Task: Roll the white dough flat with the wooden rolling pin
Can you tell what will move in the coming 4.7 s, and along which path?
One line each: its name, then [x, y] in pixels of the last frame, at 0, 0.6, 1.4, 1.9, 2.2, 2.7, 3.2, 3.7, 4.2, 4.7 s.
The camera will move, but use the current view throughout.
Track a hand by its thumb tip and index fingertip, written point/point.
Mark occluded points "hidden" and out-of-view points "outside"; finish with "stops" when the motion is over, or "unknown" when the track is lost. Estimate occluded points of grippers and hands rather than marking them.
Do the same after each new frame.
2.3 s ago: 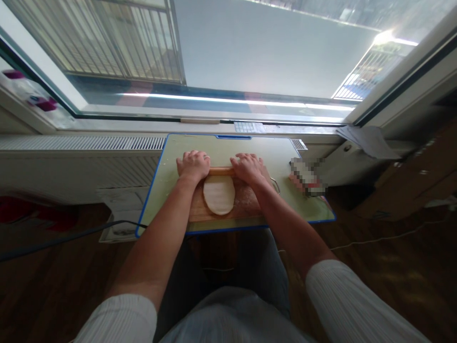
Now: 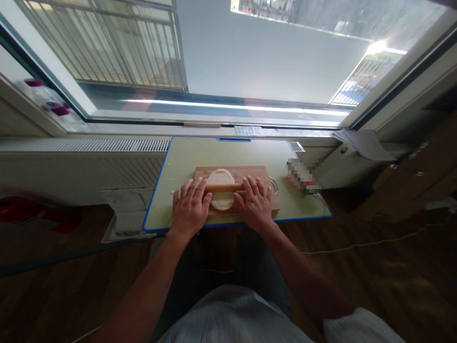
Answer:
wooden rolling pin: [224, 188] [224, 192] [224, 193] [223, 190] [222, 190] [223, 195] [224, 199] [225, 204] [225, 199] [223, 195]
left hand: [210, 194]/[208, 179] [208, 204]/[207, 186] [208, 205]/[206, 191] [207, 186]/[207, 179] [204, 178]/[204, 174] [204, 189]/[204, 180] [204, 201]/[204, 189] [203, 214]/[202, 197] [205, 200]/[203, 187] [205, 189]/[205, 181]
right hand: [237, 194]/[242, 178] [237, 205]/[244, 185] [237, 207]/[245, 187] [237, 184]/[242, 177] [238, 180]/[242, 174] [241, 191]/[245, 180] [241, 204]/[248, 190] [244, 214]/[249, 197] [242, 203]/[248, 188] [240, 192]/[246, 180]

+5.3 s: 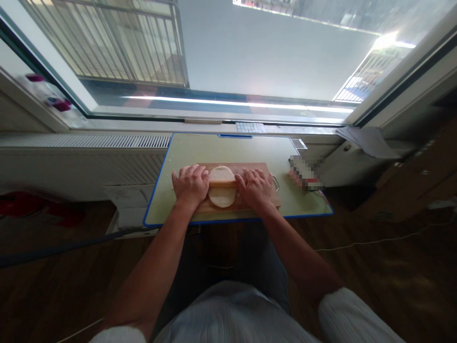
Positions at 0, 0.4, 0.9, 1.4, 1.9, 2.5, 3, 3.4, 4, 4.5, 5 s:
wooden rolling pin: [223, 185] [223, 181] [223, 182] [224, 187] [224, 188] [224, 180] [224, 175] [225, 178] [224, 183] stops
left hand: [206, 171]/[206, 171] [205, 167]/[205, 165] [207, 169]/[207, 166] [209, 186]/[207, 173] [213, 198]/[210, 180] [213, 175]/[212, 165] [212, 166]/[212, 162] [211, 174]/[212, 166] [211, 189]/[209, 175] [209, 197]/[209, 181] [204, 185]/[206, 181]
right hand: [237, 175]/[242, 170] [237, 169]/[242, 164] [237, 170]/[240, 167] [241, 189]/[240, 178] [240, 197]/[240, 183] [237, 177]/[238, 168] [235, 168]/[236, 166] [237, 174]/[238, 167] [239, 187]/[241, 175] [240, 195]/[242, 181] [237, 184]/[239, 180]

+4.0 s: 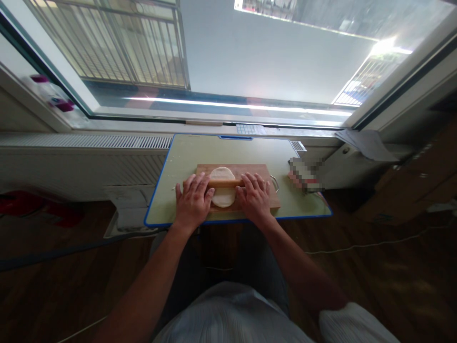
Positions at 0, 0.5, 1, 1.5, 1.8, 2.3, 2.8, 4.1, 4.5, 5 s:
wooden rolling pin: [224, 184] [223, 187] [223, 187] [222, 184] [224, 182] [224, 186] [225, 184] [228, 195] [227, 192] [226, 187]
left hand: [212, 189]/[210, 176] [210, 198]/[209, 182] [205, 186]/[206, 182] [203, 179]/[206, 177] [203, 182]/[209, 177] [203, 175]/[206, 174] [207, 171]/[208, 170] [209, 196]/[207, 184] [208, 188]/[207, 179] [207, 179]/[208, 173]
right hand: [239, 187]/[241, 176] [240, 196]/[242, 182] [238, 184]/[239, 181] [241, 178]/[241, 177] [245, 180]/[243, 179] [243, 181]/[243, 178] [243, 176]/[244, 179] [244, 202]/[249, 189] [244, 194]/[248, 182] [241, 183]/[243, 177]

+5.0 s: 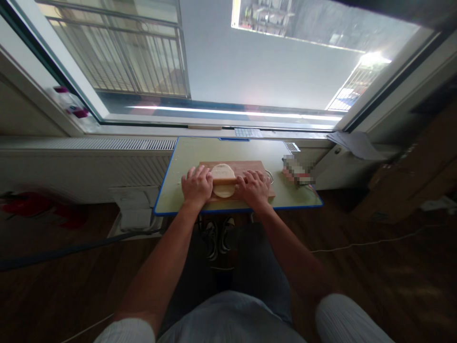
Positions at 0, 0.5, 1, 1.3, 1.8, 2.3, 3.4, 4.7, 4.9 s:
wooden rolling pin: [226, 181] [226, 184] [227, 188] [227, 190] [229, 193] [229, 194] [228, 187] [232, 181] [232, 181]
left hand: [209, 174]/[209, 170] [210, 179]/[209, 173] [211, 187]/[210, 179] [211, 193]/[211, 182] [211, 203]/[210, 188] [212, 203]/[210, 189] [211, 185]/[209, 178] [209, 173]/[209, 174] [207, 174]/[208, 174]
right hand: [240, 177]/[241, 173] [241, 182]/[243, 176] [242, 191]/[246, 181] [243, 197]/[247, 184] [244, 206]/[249, 190] [244, 205]/[249, 191] [241, 190]/[244, 179] [263, 170]/[260, 171] [261, 176]/[259, 174]

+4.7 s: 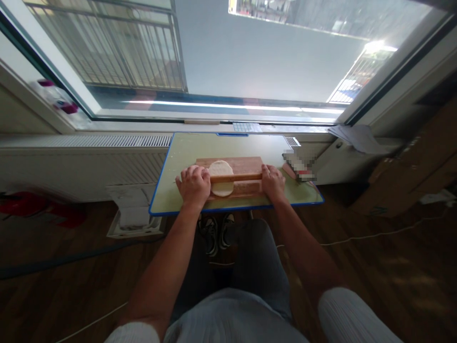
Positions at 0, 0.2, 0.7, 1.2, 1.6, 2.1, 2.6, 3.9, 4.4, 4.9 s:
wooden rolling pin: [230, 178] [230, 179] [227, 186] [228, 188] [228, 191] [226, 197] [222, 193] [222, 189] stops
white dough: [221, 179] [219, 180] [215, 185] [216, 185] [217, 189] stops
wooden cutting board: [234, 176] [233, 178] [230, 183] [230, 184] [232, 187] [230, 191] stops
left hand: [206, 171]/[206, 172] [204, 171]/[205, 172] [199, 178]/[198, 175] [204, 177]/[201, 171] [204, 182]/[201, 175] [205, 194]/[206, 185] [204, 189]/[206, 180] [204, 180]/[205, 177] [203, 186]/[203, 180] [206, 182]/[205, 173]
right hand: [262, 166]/[259, 167] [260, 172]/[258, 170] [255, 176]/[256, 180] [252, 175]/[254, 181] [253, 180]/[257, 185] [235, 199]/[237, 190] [234, 191]/[235, 183] [234, 190]/[237, 185] [232, 192]/[237, 186] [231, 185]/[234, 179]

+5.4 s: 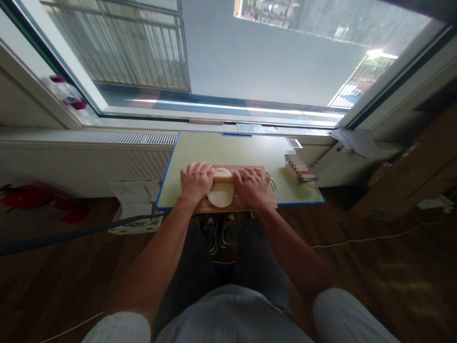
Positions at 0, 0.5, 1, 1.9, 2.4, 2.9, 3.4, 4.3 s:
wooden rolling pin: [226, 179] [225, 175] [225, 171] [226, 179] [228, 184] [228, 189] [228, 189] [227, 183]
left hand: [212, 170]/[213, 168] [211, 161]/[212, 164] [211, 156]/[212, 158] [211, 169]/[212, 169] [211, 180]/[210, 173] [210, 194]/[210, 181] [210, 194]/[210, 181] [211, 179]/[210, 171]
right hand: [236, 172]/[237, 174] [236, 164]/[238, 169] [236, 160]/[238, 160] [237, 176]/[238, 172] [239, 189]/[242, 178] [238, 204]/[243, 187] [238, 204]/[244, 187] [236, 190]/[242, 175]

